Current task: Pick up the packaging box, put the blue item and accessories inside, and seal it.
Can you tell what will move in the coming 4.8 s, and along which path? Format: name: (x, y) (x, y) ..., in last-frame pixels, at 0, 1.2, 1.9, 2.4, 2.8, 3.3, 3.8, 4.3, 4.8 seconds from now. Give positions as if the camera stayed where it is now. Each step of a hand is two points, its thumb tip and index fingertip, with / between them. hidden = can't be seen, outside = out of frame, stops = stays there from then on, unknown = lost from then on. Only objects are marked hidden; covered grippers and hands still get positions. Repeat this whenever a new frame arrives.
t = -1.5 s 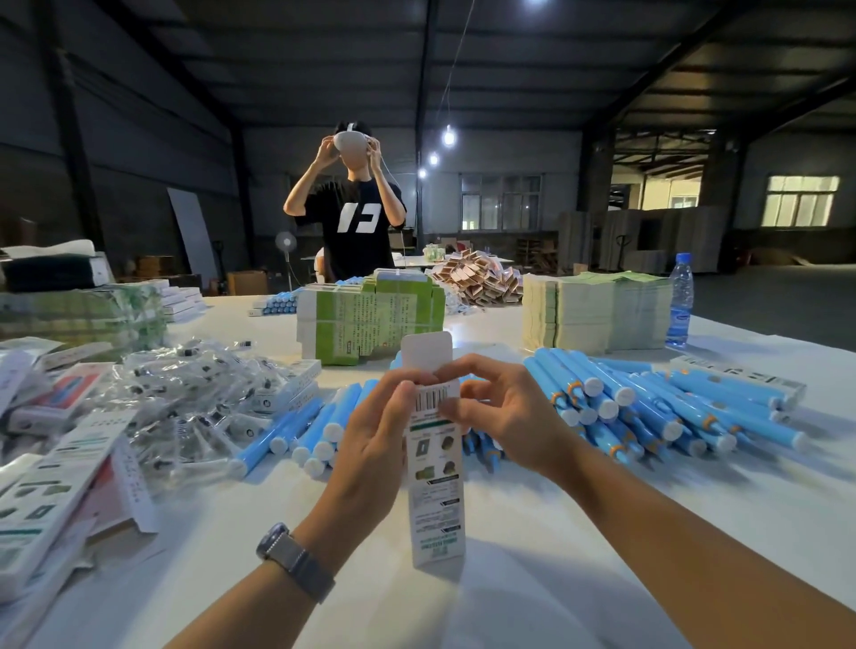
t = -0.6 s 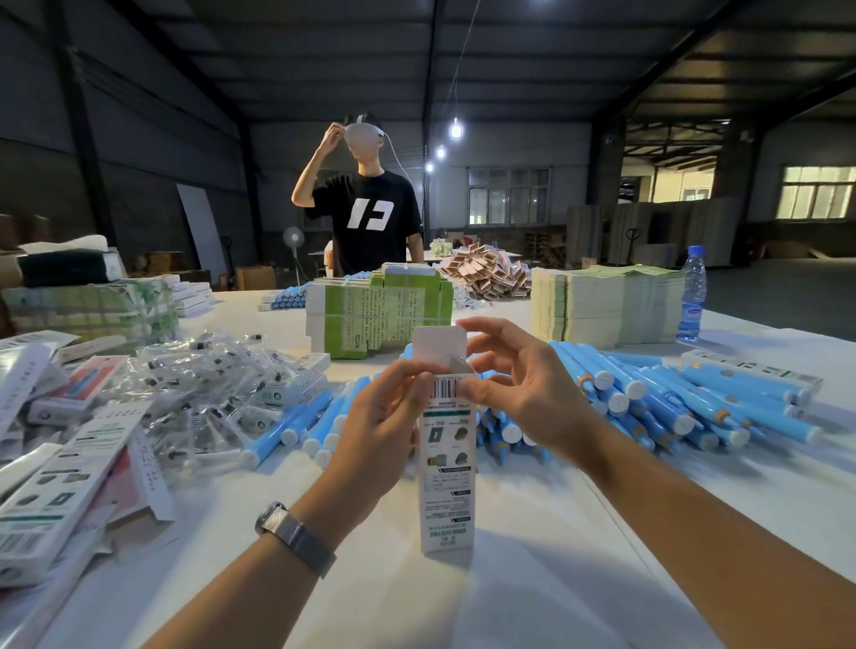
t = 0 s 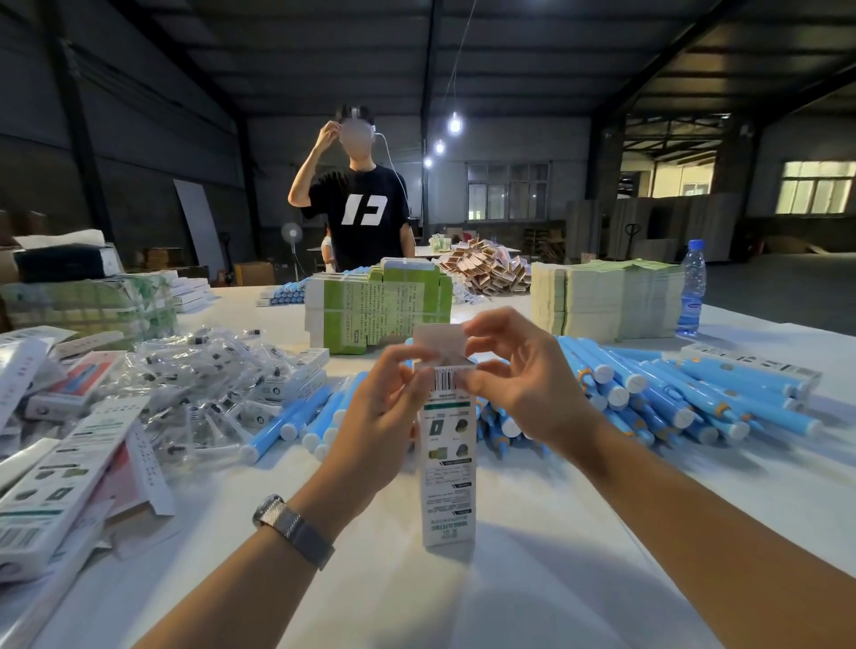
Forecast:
white and pink toothbrush box: (447, 452) (446, 457) (455, 451) (453, 456) (460, 453) (842, 516) outside hidden hidden
white and pink toothbrush box: (67, 475) (67, 475) (67, 475) (67, 475) (67, 475) (67, 475) (67, 475) (67, 475) (33, 499)
right hand: (452, 378)/(461, 339) (449, 375)/(444, 371) (464, 360)/(464, 367) (457, 373)/(451, 371) (434, 403)/(440, 345) (744, 451)/(742, 421) (839, 441)/(814, 434) (340, 380)/(328, 376) (302, 460)/(289, 450)

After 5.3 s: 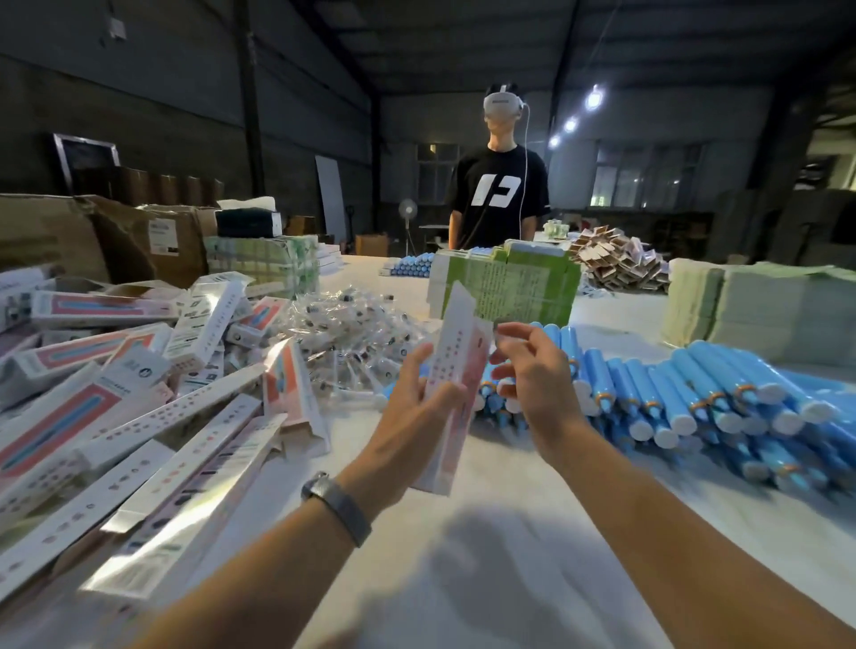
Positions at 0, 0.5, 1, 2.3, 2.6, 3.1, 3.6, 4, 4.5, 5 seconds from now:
white and pink toothbrush box: (452, 395) (503, 422) (505, 426) (524, 399) (470, 382) (324, 352) (334, 349) (469, 391) (506, 405) (504, 420)
blue toothbrush handle: hidden hidden (604, 350) (525, 318) hidden hidden hidden hidden hidden hidden
brush head in clear wrapper: hidden hidden hidden hidden hidden hidden hidden (523, 276) (490, 341) hidden
left hand: (465, 384)/(449, 344) (474, 413)/(472, 404) (471, 412)/(478, 391) (513, 442)/(466, 391) (480, 418)/(430, 389) (355, 373)/(314, 369) (370, 374)/(336, 367) (495, 417)/(458, 396) (511, 430)/(471, 400) (518, 437)/(452, 350)
right hand: (498, 338)/(491, 333) (578, 333)/(580, 322) (611, 353)/(609, 346) (497, 319)/(534, 281) (483, 329)/(479, 332) (368, 385)/(363, 384) (368, 353)/(367, 364) (505, 284)/(537, 231) (492, 334)/(488, 303) (485, 363)/(481, 346)

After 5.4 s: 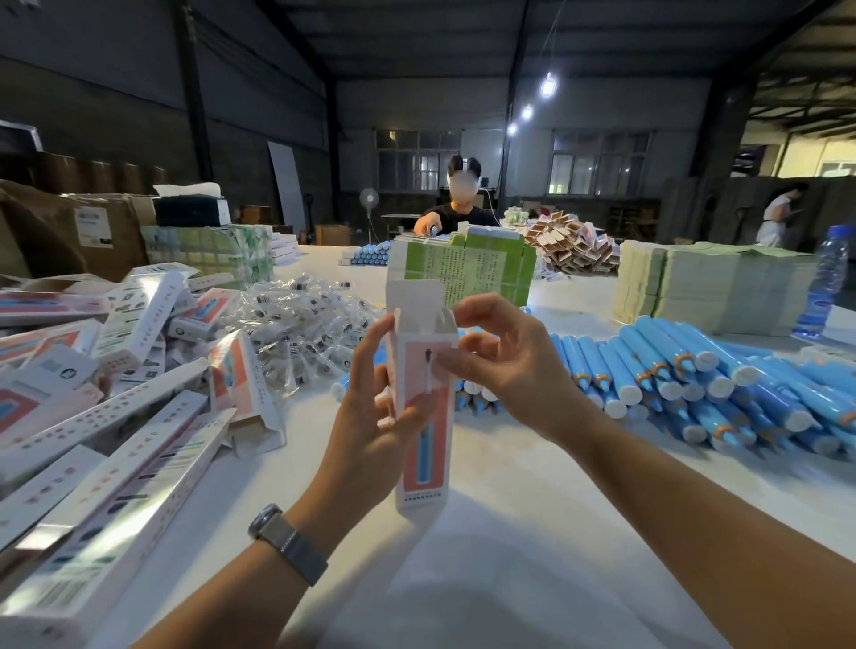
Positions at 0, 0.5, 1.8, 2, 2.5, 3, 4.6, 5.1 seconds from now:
white and pink toothbrush box: (423, 408) (418, 417) (434, 419) (435, 420) (433, 421) (444, 426) outside hidden
left hand: (433, 394)/(403, 317) (416, 383)/(410, 330) (422, 386)/(418, 325) (424, 384)/(426, 326) (414, 383)/(410, 324) (423, 388)/(412, 336) (407, 449)/(431, 439) (362, 418)/(382, 433)
right hand: (438, 352)/(449, 318) (430, 358)/(439, 319) (448, 326)/(434, 318) (456, 323)/(441, 321) (441, 345)/(428, 315) (440, 339)/(426, 330) (706, 440)/(705, 449) (365, 377)/(368, 388)

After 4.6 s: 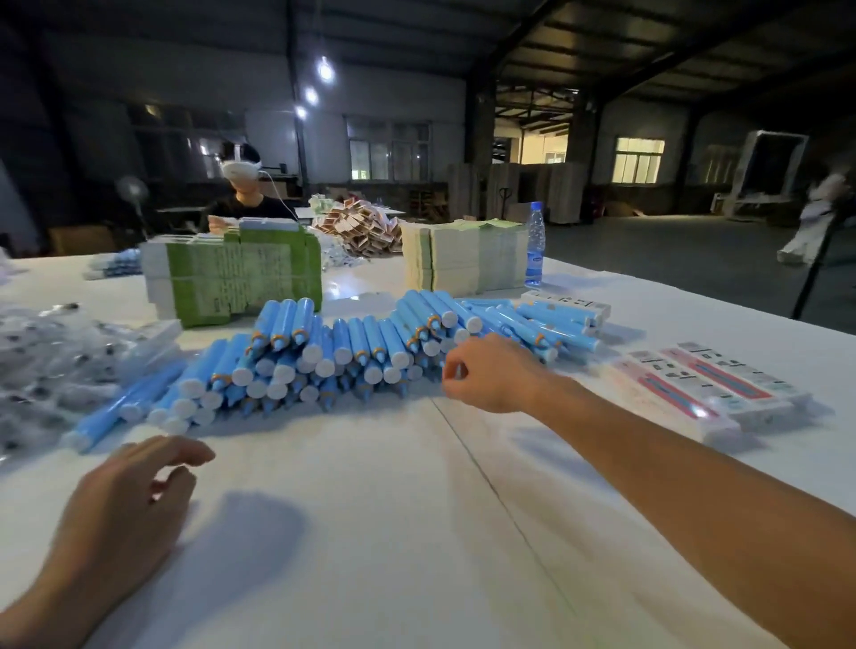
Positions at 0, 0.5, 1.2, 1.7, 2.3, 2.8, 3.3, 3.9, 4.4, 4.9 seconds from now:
blue toothbrush handle: hidden hidden hidden hidden hidden (170, 355) (59, 271) (48, 252) (42, 331) hidden
left hand: (178, 479)/(205, 458) (99, 465)/(132, 472) outside outside (35, 407)/outside (55, 408)/outside (96, 429)/(5, 409) (107, 422)/(11, 407) (103, 424)/(14, 414) outside
right hand: (448, 382)/(449, 389) (92, 416)/(102, 426) (121, 434)/(129, 450) (91, 397)/(99, 398) (187, 373)/(180, 355) (188, 347)/(174, 329) (47, 291)/(53, 278) (10, 337)/(45, 228) (26, 344)/outside (56, 443)/(23, 431)

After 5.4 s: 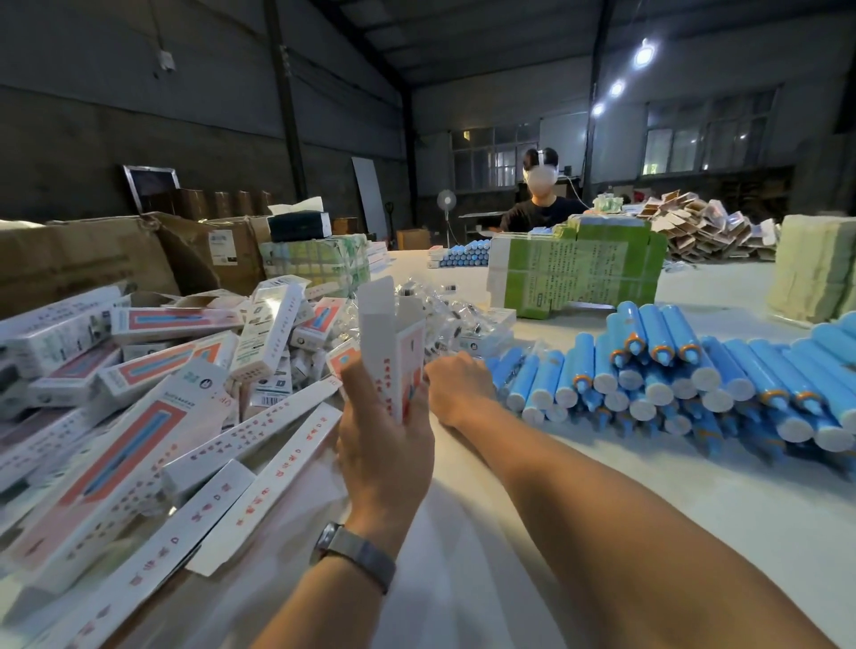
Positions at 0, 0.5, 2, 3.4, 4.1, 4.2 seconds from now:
white and pink toothbrush box: (393, 361) (410, 360) (534, 415) (613, 481) (620, 482) (621, 483)
left hand: (424, 379)/(376, 358) (437, 384)/(392, 359) (549, 413)/(489, 355) (551, 407)/(522, 335) (561, 411)/(542, 323) (561, 412)/(542, 326)
right hand: (436, 377)/(430, 383) (469, 300)/(467, 307) (500, 331)/(494, 317) (582, 376)/(576, 318) (579, 337)/(573, 333) (581, 341)/(575, 337)

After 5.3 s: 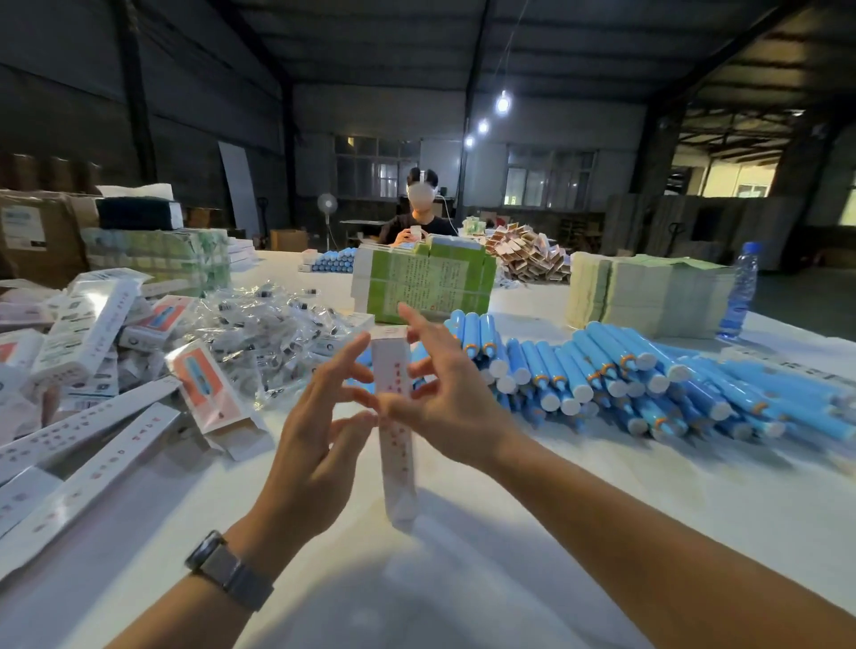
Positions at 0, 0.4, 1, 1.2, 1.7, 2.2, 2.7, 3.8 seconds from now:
white and pink toothbrush box: (395, 426) (806, 494) outside outside hidden hidden hidden hidden
white and pink toothbrush box: (83, 428) hidden hidden hidden (18, 455) (64, 444) (141, 368) (341, 398)
right hand: (368, 396)/(390, 308) (707, 460)/(702, 415) (671, 427)/(667, 419) (432, 385)/(430, 386) (318, 385)/(310, 389) (315, 399)/(302, 397) (384, 372)/(376, 363) (515, 202)/(515, 202)

